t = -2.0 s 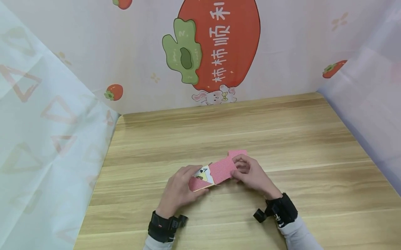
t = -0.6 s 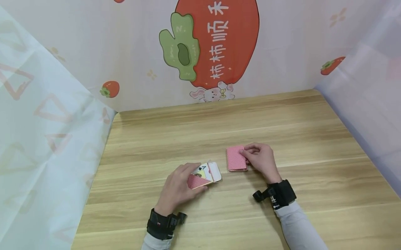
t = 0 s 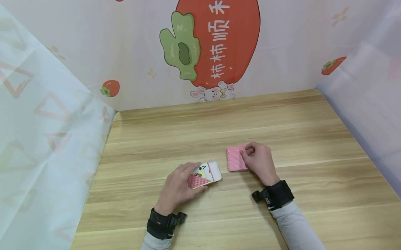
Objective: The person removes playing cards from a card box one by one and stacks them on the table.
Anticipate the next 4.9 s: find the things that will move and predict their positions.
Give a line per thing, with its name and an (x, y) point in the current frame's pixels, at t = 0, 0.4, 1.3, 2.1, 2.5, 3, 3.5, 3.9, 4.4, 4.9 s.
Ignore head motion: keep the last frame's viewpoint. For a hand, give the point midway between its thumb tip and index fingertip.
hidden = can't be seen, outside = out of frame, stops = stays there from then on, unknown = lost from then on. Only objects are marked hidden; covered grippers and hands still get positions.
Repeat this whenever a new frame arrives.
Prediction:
red-backed playing card: hidden hidden hidden (216, 171) (225, 160) (237, 157) (237, 157) (237, 158) (235, 159) (236, 153)
right hand: (241, 152) (240, 153) (214, 178) (216, 176) (232, 158) (241, 147) (238, 147) (239, 149) (232, 153) (212, 176)

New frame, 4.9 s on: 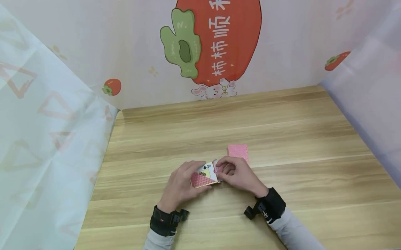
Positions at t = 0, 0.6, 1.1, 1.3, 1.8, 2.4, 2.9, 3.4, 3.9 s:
red-backed playing card: hidden (217, 172) (219, 171) (221, 167) (240, 160) (238, 156) (237, 157) (238, 157) (241, 153)
right hand: (214, 174) (216, 174) (222, 167) (228, 163) (240, 149) (240, 146) (241, 148) (238, 150) (226, 161)

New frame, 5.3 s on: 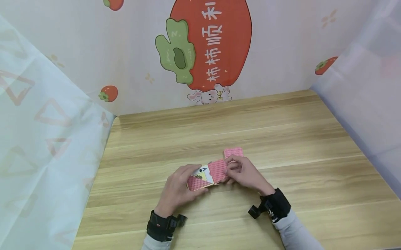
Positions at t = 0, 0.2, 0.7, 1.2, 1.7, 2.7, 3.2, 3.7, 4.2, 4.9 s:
red-backed playing card: (217, 171) (220, 166) (241, 153) (234, 158) (234, 159) (233, 154) (233, 154) hidden hidden hidden
red-backed playing card: hidden hidden hidden hidden hidden hidden (216, 173) (222, 164) (234, 158) (234, 159)
right hand: (222, 170) (226, 164) (242, 148) (236, 154) (237, 156) (211, 179) (216, 174) (228, 162) (235, 152) (237, 154)

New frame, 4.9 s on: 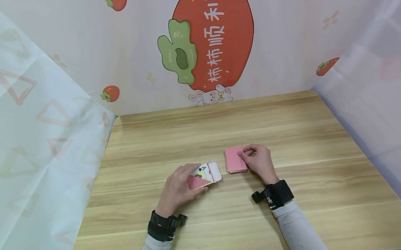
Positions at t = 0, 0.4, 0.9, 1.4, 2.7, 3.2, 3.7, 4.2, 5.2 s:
red-backed playing card: hidden hidden hidden hidden (228, 163) (236, 158) (236, 159) (236, 159) (234, 152)
right hand: (238, 154) (239, 154) (219, 169) (213, 181) (232, 159) (239, 151) (238, 151) (239, 152) (212, 176)

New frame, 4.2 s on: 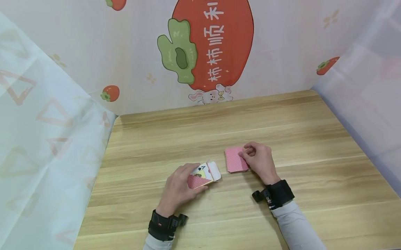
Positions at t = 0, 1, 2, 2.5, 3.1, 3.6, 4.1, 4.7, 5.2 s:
red-backed playing card: hidden hidden (220, 165) (234, 160) (236, 158) (236, 159) (234, 153) stops
right hand: (239, 152) (211, 176) (227, 163) (238, 153) (238, 149) (237, 150) (221, 164) (213, 180) (216, 175)

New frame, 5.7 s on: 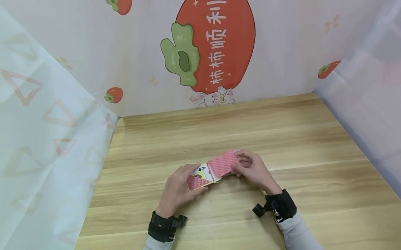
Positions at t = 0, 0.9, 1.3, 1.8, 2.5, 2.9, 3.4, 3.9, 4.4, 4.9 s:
red-backed playing card: (224, 165) (237, 159) (237, 160) (235, 157) (235, 157) (235, 157) (235, 157) hidden hidden hidden
red-backed playing card: hidden hidden hidden hidden hidden hidden (218, 171) (233, 163) (238, 160) (238, 161)
right hand: (229, 162) (240, 154) (239, 155) (232, 157) (215, 180) (215, 180) (222, 170) (236, 155) (239, 151) (239, 152)

